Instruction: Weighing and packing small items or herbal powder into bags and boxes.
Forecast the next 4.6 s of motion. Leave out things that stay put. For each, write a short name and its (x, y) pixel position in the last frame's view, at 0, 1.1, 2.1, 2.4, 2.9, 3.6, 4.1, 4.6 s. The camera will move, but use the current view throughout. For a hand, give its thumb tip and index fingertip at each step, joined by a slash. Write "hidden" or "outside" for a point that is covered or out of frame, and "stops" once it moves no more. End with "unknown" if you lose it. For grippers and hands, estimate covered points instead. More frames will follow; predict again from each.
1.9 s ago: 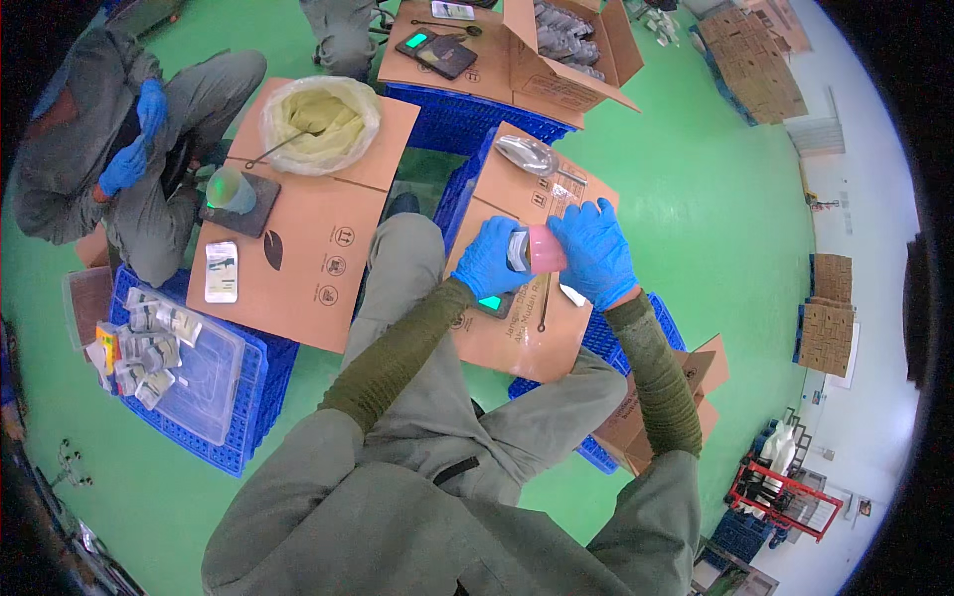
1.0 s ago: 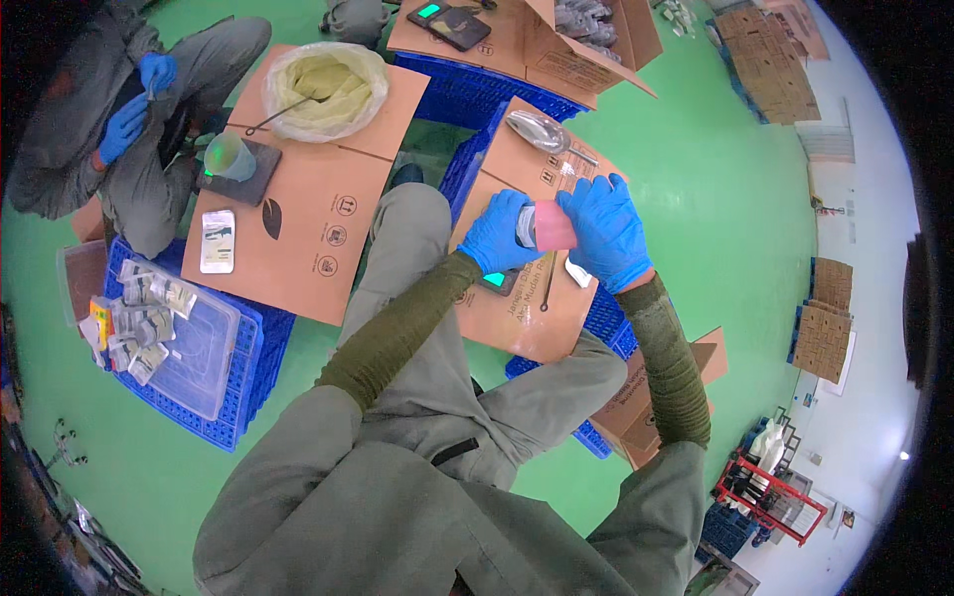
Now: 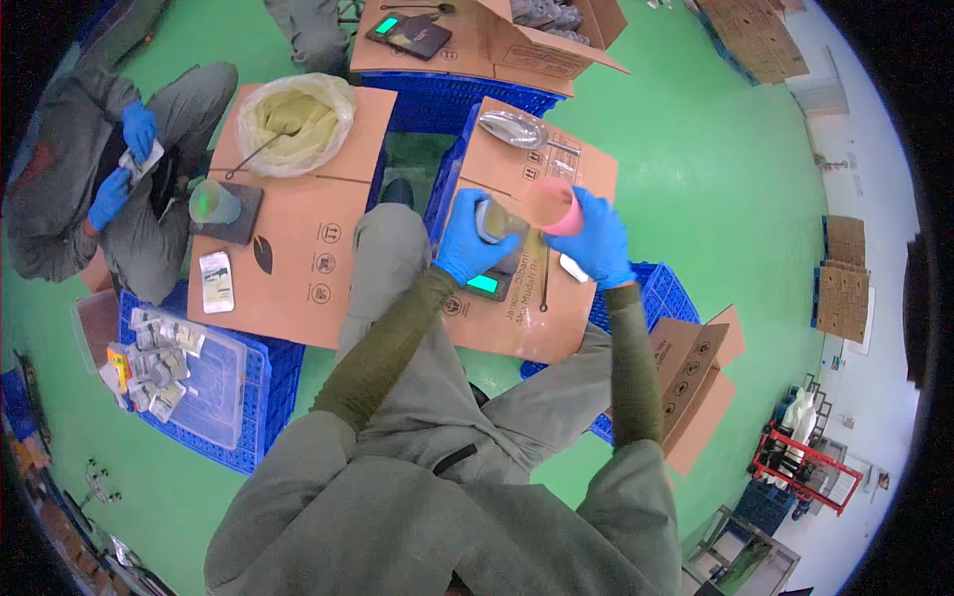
pink plastic cup: (555, 206) (510, 234) stops
small white-labelled pouch: (498, 222) (514, 314) (643, 346) (643, 342) (650, 356) hidden hidden hidden
small white-labelled pouch: (574, 267) (574, 267) (574, 267) (574, 267) (574, 267) (574, 267) (574, 267) (582, 245)
left hand: (514, 241)/(489, 201) (519, 319)/(511, 286) (483, 354)/(498, 303) (483, 356)/(498, 307) (490, 358)/(506, 310) (688, 553)/(726, 497) (749, 458)/(724, 473) (539, 328)/(558, 313)
right hand: (549, 240)/(565, 198) (523, 351)/(527, 351) (631, 356)/(628, 356) (632, 354)/(630, 356) (638, 367)/(641, 360) (635, 324)/(640, 316) (550, 260)/(553, 258) (548, 262)/(550, 260)

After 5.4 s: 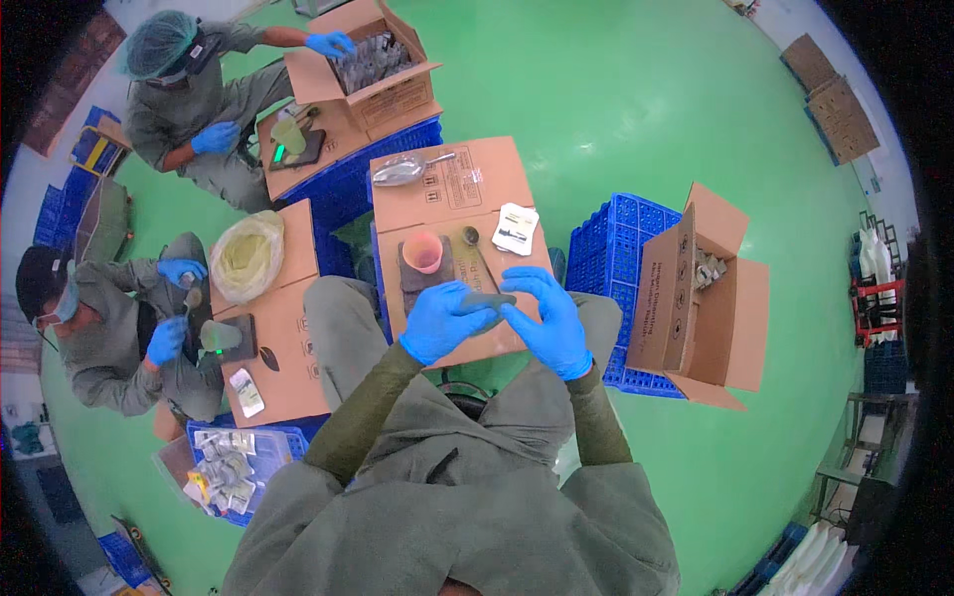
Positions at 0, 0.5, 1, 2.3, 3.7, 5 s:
small white-labelled pouch: (486, 302) (465, 351) (456, 382) (456, 392) (401, 342) (297, 333)
long-handled dark spoon: (481, 258) (481, 258) (481, 258) (481, 258) (481, 258) (319, 232)
left hand: (491, 320)/(478, 309) (471, 345)/(463, 333) (464, 387)/(455, 376) (465, 416)/(472, 359) (426, 364)/(406, 325) (329, 335)/(311, 336)
right hand: (506, 311)/(506, 289) (486, 349)/(483, 320) (484, 383)/(479, 370) (470, 394)/(466, 354) (470, 324)/(467, 310) (349, 229)/(351, 226)

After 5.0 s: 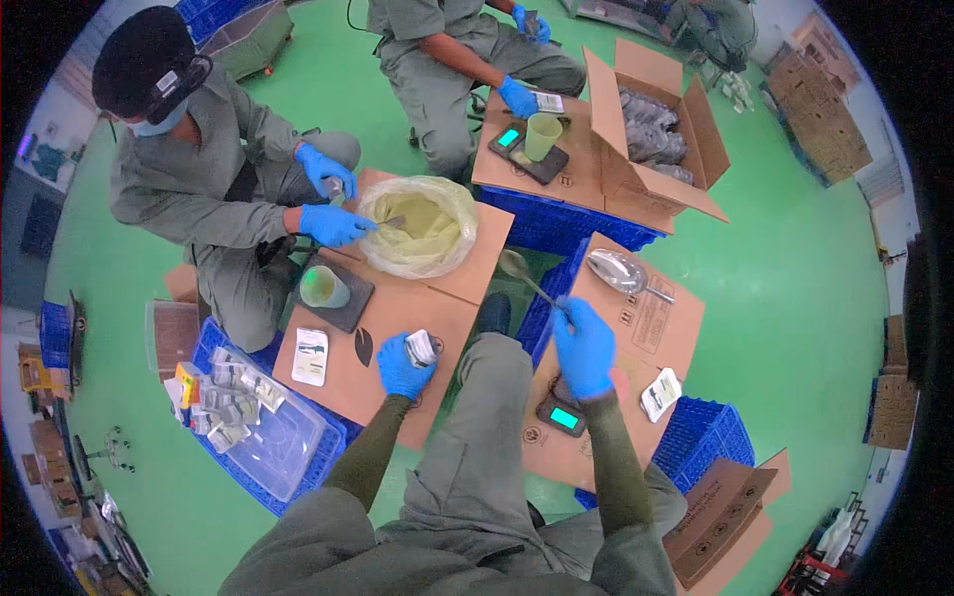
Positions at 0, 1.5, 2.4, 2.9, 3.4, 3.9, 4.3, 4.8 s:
small white-labelled pouch: (420, 349) (424, 352) (412, 334) (410, 333) (411, 334) (420, 335) (420, 341) (427, 348)
long-handled dark spoon: (538, 291) (453, 233) (625, 375) (614, 396) (649, 384) (619, 368) (545, 326) (469, 232)
left hand: (434, 355)/(414, 342) (435, 356)/(414, 343) (425, 348)/(404, 328) (425, 342)/(403, 326) (425, 345)/(404, 327) (428, 344)/(407, 327) (429, 348)/(409, 336) (440, 362)/(414, 338)
right hand: (568, 314)/(570, 310) (475, 240)/(476, 244) (644, 401)/(642, 401) (628, 416)/(630, 415) (663, 415)/(666, 412) (639, 400)/(640, 396) (564, 355)/(567, 345) (482, 243)/(484, 246)

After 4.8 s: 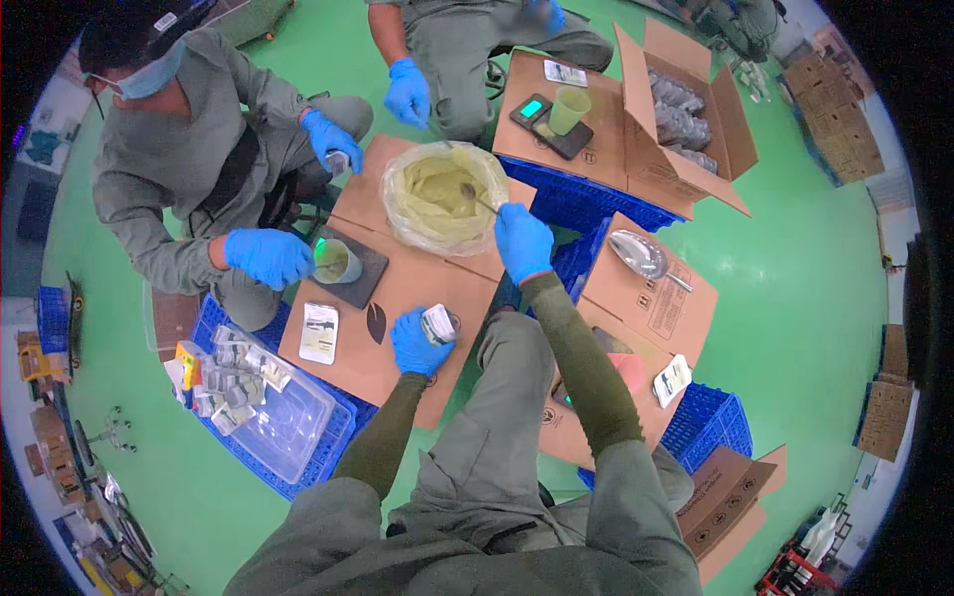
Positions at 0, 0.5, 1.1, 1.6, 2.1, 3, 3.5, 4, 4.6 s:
small white-labelled pouch: (438, 323) (438, 328) (439, 327) (436, 320) (426, 314) (424, 308) (430, 313) (424, 309) (500, 352)
long-handled dark spoon: (487, 206) (446, 212) (470, 205) (503, 206) (637, 333) (637, 394) (625, 339) (659, 358) (674, 409)
left hand: (451, 338)/(425, 313) (448, 336)/(428, 320) (453, 339)/(425, 313) (448, 335)/(421, 309) (442, 321)/(421, 306) (437, 319)/(418, 304) (444, 324)/(421, 306) (441, 319)/(421, 305) (521, 378)/(511, 324)
right hand: (501, 218)/(504, 221) (456, 217)/(459, 222) (484, 216)/(487, 216) (526, 225)/(524, 226) (654, 359)/(649, 356) (649, 418)/(651, 423) (642, 375)/(646, 371) (663, 398)/(664, 393) (632, 442)/(637, 436)

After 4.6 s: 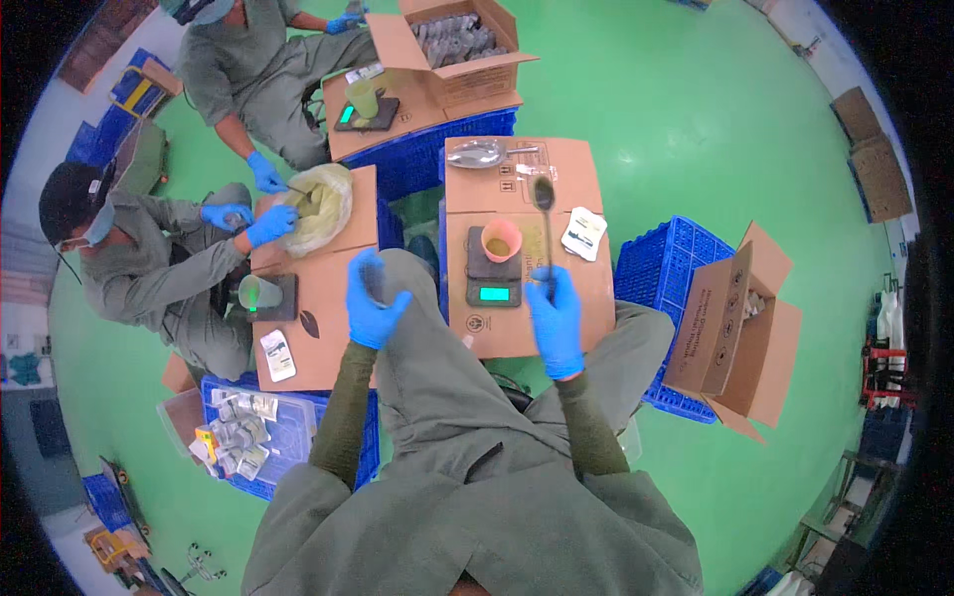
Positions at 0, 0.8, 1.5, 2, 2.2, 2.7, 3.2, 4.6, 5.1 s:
small white-labelled pouch: (373, 280) (466, 258) (359, 313) (363, 317) (363, 316) (358, 314) (349, 310) (354, 310) (360, 313)
long-handled dark spoon: (549, 235) (504, 234) (342, 210) (318, 215) (324, 208) (395, 182) (526, 263) (434, 224) (328, 196)
left hand: (404, 292)/(368, 255) (471, 286)/(463, 250) (370, 317)/(344, 314) (377, 320)/(346, 315) (378, 320)/(346, 313) (372, 320)/(340, 312) (364, 314)/(334, 308) (366, 312)/(339, 310) (372, 314)/(343, 310)
right hand: (530, 287)/(534, 280) (512, 274)/(507, 267) (355, 216)/(359, 217) (329, 215)/(335, 218) (335, 207)/(341, 211) (419, 192)/(419, 194) (548, 277)/(549, 267) (459, 239)/(460, 232) (339, 196)/(344, 200)

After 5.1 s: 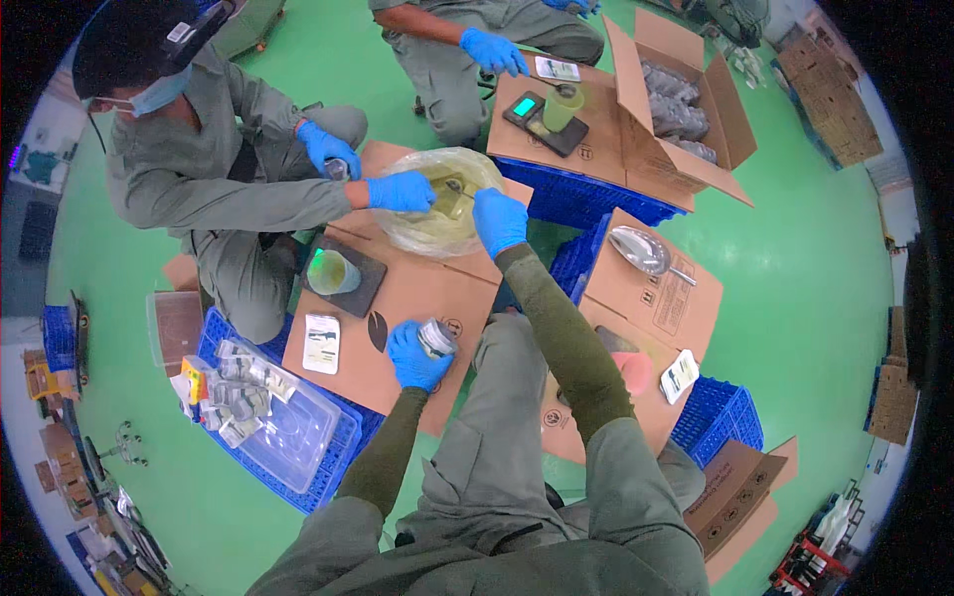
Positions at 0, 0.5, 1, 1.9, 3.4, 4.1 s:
small white-labelled pouch: (437, 338) (438, 341) (425, 331) (420, 323) (430, 317) (506, 361)
long-handled dark spoon: (467, 194) (467, 204) (603, 290) (648, 393) (661, 397) (651, 394)
left hand: (449, 345)/(420, 326) (450, 350)/(423, 328) (438, 341)/(412, 320) (435, 333)/(409, 314) (470, 336)/(448, 291) (538, 390)/(524, 335)
right hand: (479, 201)/(482, 208) (484, 213)/(484, 217) (624, 329)/(620, 325) (649, 424)/(650, 419) (655, 423)/(654, 418) (645, 422)/(647, 418)

